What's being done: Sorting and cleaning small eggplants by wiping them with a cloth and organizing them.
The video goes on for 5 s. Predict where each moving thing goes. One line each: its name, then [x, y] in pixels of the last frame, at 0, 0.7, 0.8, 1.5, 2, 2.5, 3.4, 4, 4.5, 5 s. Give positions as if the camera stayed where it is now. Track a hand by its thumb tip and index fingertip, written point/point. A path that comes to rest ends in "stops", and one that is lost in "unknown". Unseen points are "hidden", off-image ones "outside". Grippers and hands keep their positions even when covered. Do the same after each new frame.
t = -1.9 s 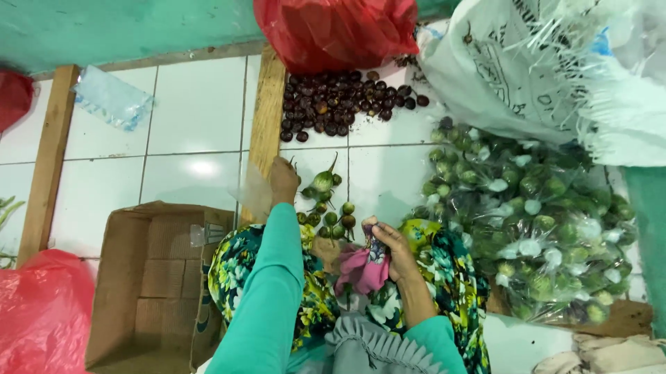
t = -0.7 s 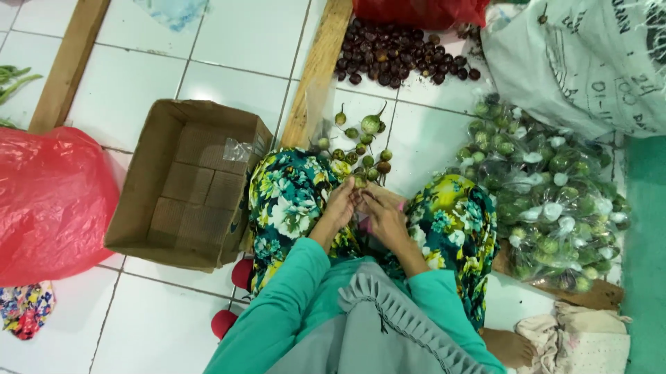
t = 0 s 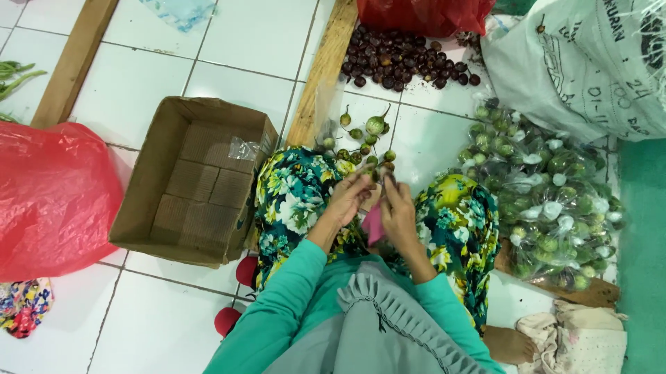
right hand: [384, 199]/[385, 176] [381, 199]/[379, 177] [374, 206]/[371, 185] [388, 202]/[385, 185] [387, 202]/[385, 182] [388, 209]/[383, 190] [378, 213]/[372, 196] [381, 211]/[376, 193] [387, 208]/[384, 190] [388, 207]/[385, 190]

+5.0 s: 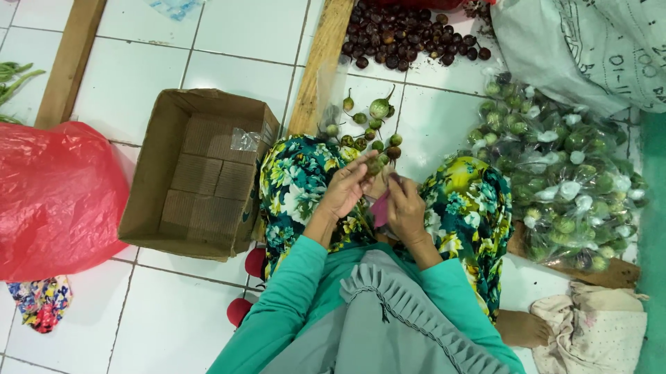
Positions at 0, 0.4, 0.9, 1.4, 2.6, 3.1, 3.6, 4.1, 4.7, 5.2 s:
small round green eggplant: [374, 166] [375, 170] [375, 170] [379, 180] [376, 170] [376, 177] [375, 176] [373, 177] [385, 174] [381, 174]
left hand: [365, 168]/[376, 154] [367, 169]/[376, 153] [368, 169]/[372, 148] [378, 175]/[380, 155] [380, 182]/[370, 144] [386, 187]/[375, 144] [385, 186]/[374, 143] [377, 187]/[374, 144] [378, 178]/[384, 164] [383, 186]/[383, 161]
right hand: [393, 194]/[390, 175] [386, 194]/[386, 172] [388, 192]/[389, 170] [386, 183]/[387, 179] [382, 185]/[386, 168] [386, 183]/[387, 168] [384, 184]/[387, 169] [376, 187]/[380, 172] [398, 177]/[395, 167] [390, 180]/[391, 169]

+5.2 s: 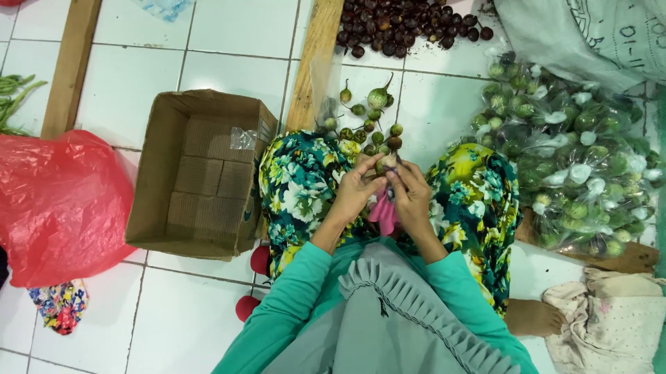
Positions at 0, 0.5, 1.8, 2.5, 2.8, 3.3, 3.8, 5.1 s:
left hand: [385, 180]/[384, 154] [383, 180]/[383, 156] [387, 186]/[383, 167] [386, 185]/[385, 162] [384, 185]/[381, 161] [383, 181]/[382, 161] [386, 185]/[380, 164] [383, 185]/[372, 148]
right hand: [391, 173]/[391, 162] [386, 177]/[384, 165] [394, 170]/[396, 164] [400, 169]/[399, 166] [388, 179]/[389, 172] [382, 184]/[385, 176] [405, 169]/[401, 164] [381, 181]/[386, 173]

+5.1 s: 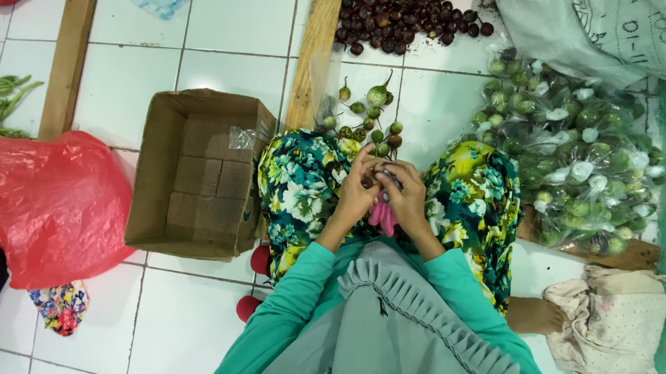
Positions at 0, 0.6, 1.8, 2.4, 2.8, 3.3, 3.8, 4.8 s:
pink cloth with patterned edge: [383, 211] [390, 206] [385, 208] [386, 204] [386, 202] [373, 205] [369, 203] [372, 191]
small round green eggplant: [377, 171] [390, 165] [372, 161] [369, 156] [380, 170] [365, 161] [361, 150] [359, 139]
left hand: [382, 180]/[372, 143] [389, 173]/[390, 161] [371, 165]/[371, 149] [364, 160]/[369, 145] [372, 165]/[383, 166] [358, 157]/[368, 156] [356, 149]/[363, 145] [358, 141]/[355, 132]
right hand: [380, 176]/[385, 168] [404, 163]/[403, 161] [389, 177]/[390, 167] [399, 169]/[396, 158] [396, 160]/[392, 155] [378, 175]/[380, 163] [370, 171]/[372, 158] [367, 158]/[368, 148]

